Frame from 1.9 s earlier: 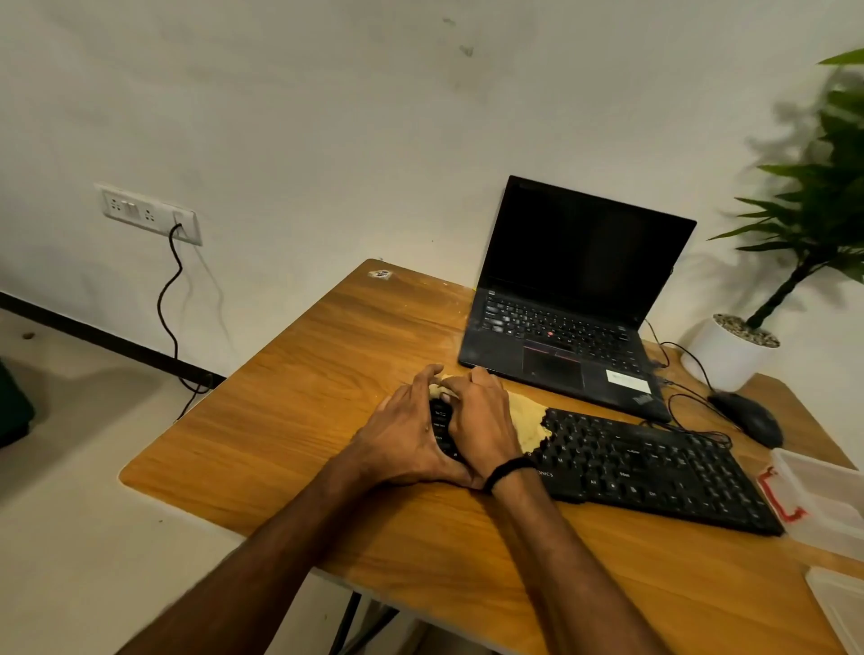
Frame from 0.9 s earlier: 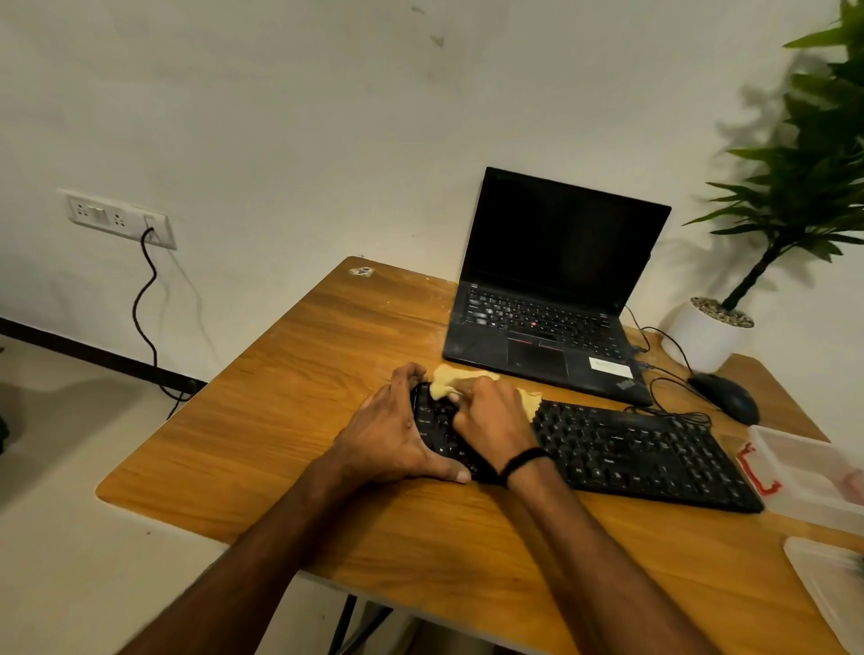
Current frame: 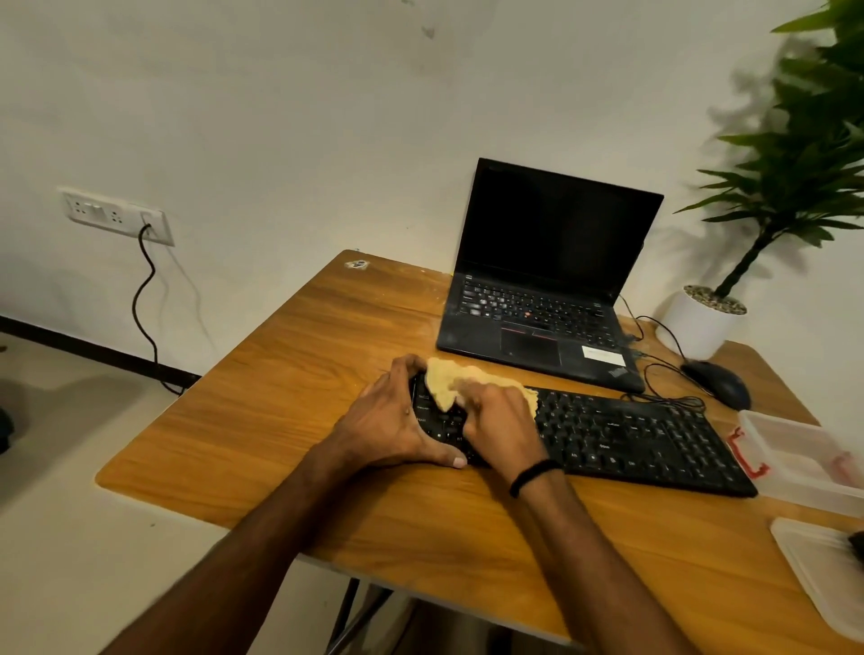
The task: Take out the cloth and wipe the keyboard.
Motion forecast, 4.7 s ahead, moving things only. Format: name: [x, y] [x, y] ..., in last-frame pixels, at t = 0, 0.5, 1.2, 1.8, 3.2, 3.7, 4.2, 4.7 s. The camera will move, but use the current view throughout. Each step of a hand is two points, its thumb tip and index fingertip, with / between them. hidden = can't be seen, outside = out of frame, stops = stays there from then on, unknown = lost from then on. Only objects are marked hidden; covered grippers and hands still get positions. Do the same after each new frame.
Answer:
yellow cloth: [470, 382] [465, 385] [542, 398] [510, 393] [554, 415] [554, 427] [596, 388] [517, 390]
left hand: [464, 459]/[429, 360] [463, 460]/[427, 359] [496, 462]/[450, 363] [488, 459]/[444, 346] [486, 462]/[441, 353] [479, 462]/[441, 354] [483, 461]/[442, 352] [485, 458]/[437, 352]
right hand: [475, 402]/[457, 379] [449, 410]/[435, 388] [488, 386]/[482, 378] [490, 419]/[477, 388] [520, 431]/[512, 399] [535, 464]/[516, 419] [628, 353]/[633, 344] [476, 380]/[459, 370]

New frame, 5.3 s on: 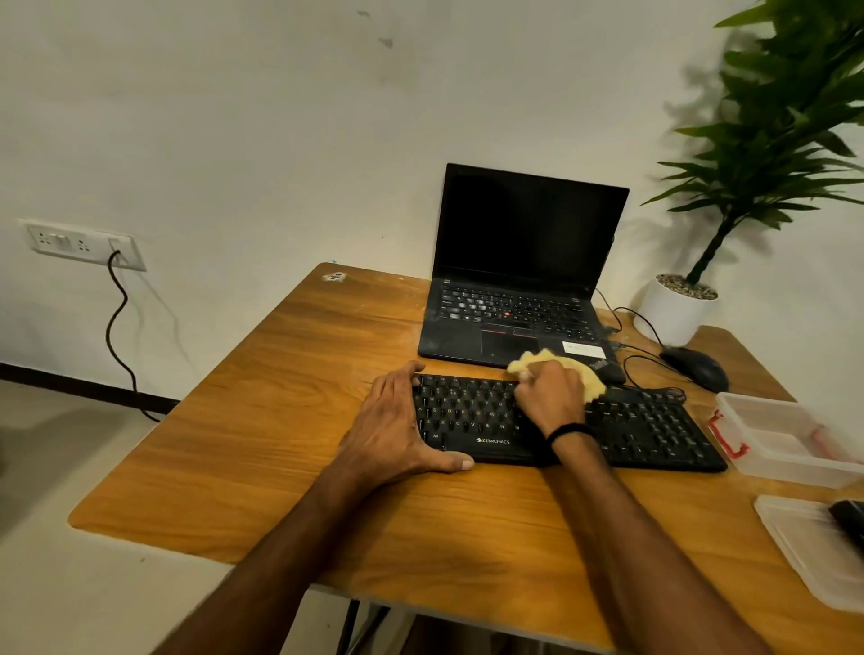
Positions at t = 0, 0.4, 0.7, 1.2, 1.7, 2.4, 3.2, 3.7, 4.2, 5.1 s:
yellow cloth: [562, 369] [506, 374] [497, 382] [491, 389] [468, 393] [474, 399] [475, 410] [504, 338] [573, 388] [557, 382]
right hand: [529, 376]/[524, 390] [504, 397]/[483, 374] [494, 408]/[471, 377] [487, 415]/[468, 382] [461, 420]/[446, 392] [446, 423]/[423, 400] [448, 438]/[427, 413] [504, 345]/[497, 330] [548, 390]/[536, 385] [527, 399]/[518, 390]

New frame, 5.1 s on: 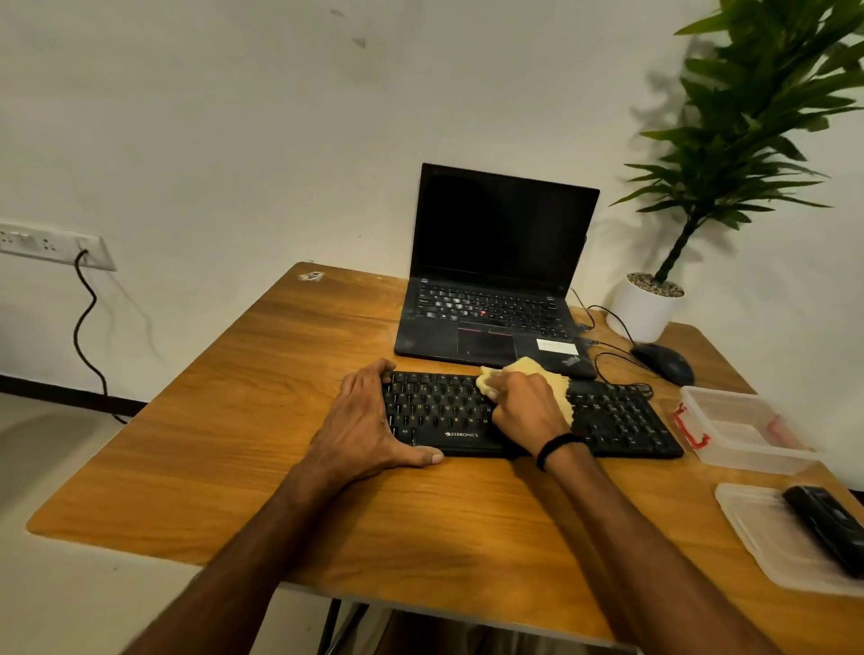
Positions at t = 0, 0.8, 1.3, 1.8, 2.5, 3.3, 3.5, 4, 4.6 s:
yellow cloth: [529, 378] [483, 393] [456, 398] [438, 409] [438, 433] [571, 433] [644, 431] [481, 392] [486, 388]
left hand: [442, 457]/[393, 362] [438, 457]/[397, 368] [435, 457]/[396, 369] [434, 457]/[395, 371] [437, 472]/[395, 375] [419, 479]/[393, 375] [439, 477]/[402, 366] [489, 465]/[439, 361] [491, 463]/[434, 358]
right hand: [500, 396]/[492, 387] [470, 415]/[456, 385] [435, 431]/[423, 395] [442, 435]/[423, 401] [443, 466]/[412, 425] [606, 435]/[598, 414] [682, 409]/[695, 410] [456, 416]/[441, 398] [485, 415]/[464, 385]

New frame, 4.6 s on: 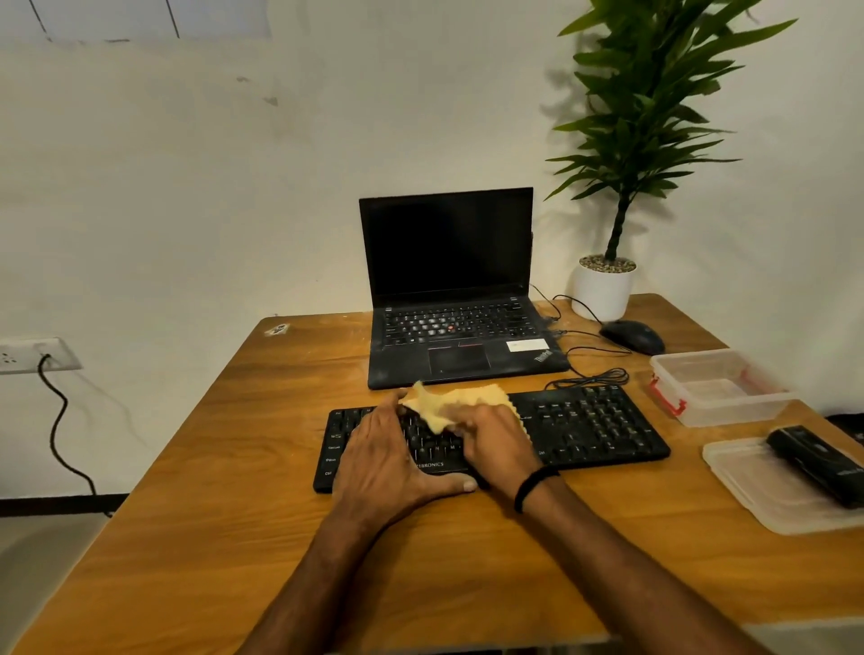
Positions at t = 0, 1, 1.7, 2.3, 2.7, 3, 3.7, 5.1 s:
yellow cloth: [459, 404] [464, 401] [563, 395] [501, 390] [503, 391] [502, 393] [507, 396] [498, 408]
left hand: [474, 479]/[402, 386] [467, 468]/[383, 375] [475, 477]/[392, 379] [480, 474]/[401, 388] [477, 472]/[412, 399] stops
right hand: [464, 431]/[437, 405] [412, 408]/[399, 402] [506, 392]/[507, 391] [470, 414]/[462, 398] [454, 401]/[459, 390] [454, 404]/[457, 396] [460, 401]/[464, 391] [514, 438]/[486, 413]

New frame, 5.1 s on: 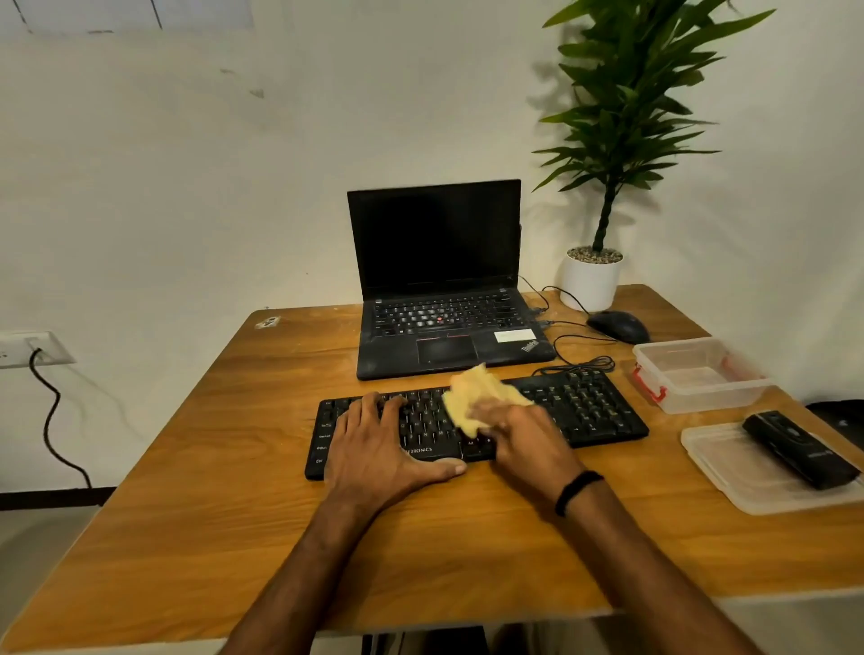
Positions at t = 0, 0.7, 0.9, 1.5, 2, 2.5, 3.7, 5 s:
yellow cloth: [483, 397] [531, 422] [500, 438] [597, 367] [556, 405] [545, 410] [514, 376] [553, 379]
left hand: [463, 462]/[400, 392] [463, 466]/[403, 394] [461, 465]/[401, 394] [507, 455]/[442, 387] [506, 445]/[444, 383] stops
right hand: [499, 426]/[472, 403] [530, 460]/[508, 424] [501, 481]/[468, 449] [594, 364]/[595, 358] [532, 425]/[528, 410] [517, 435]/[510, 421] [515, 385]/[512, 382] [526, 393]/[525, 378]

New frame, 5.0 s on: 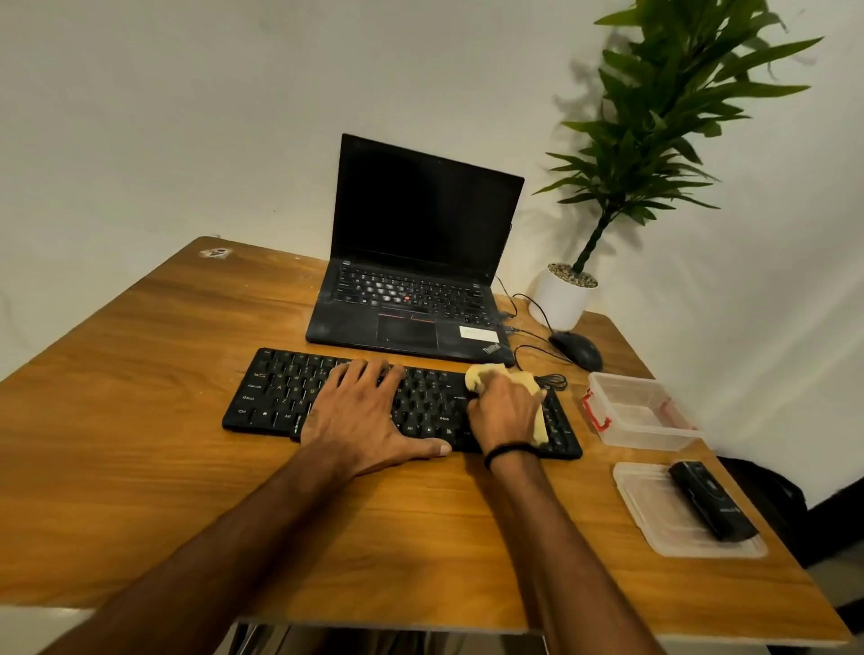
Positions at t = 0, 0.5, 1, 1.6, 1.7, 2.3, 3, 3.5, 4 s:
yellow cloth: [510, 388] [503, 394] [584, 413] [522, 413] [521, 402] [501, 388] [533, 407] [508, 424] [525, 426]
left hand: [449, 447]/[403, 365] [449, 445]/[400, 366] [427, 455]/[382, 369] [479, 459]/[438, 383] [482, 459]/[440, 385] [484, 458]/[433, 381] [485, 460]/[436, 380] [467, 437]/[436, 383] [480, 459]/[436, 384]
right hand: [481, 396]/[483, 380] [474, 403]/[471, 390] [614, 402]/[626, 396] [484, 418]/[490, 397] [479, 403]/[483, 386] [456, 401]/[453, 399] [502, 424]/[494, 406] [468, 431]/[467, 409] [544, 416]/[543, 397]

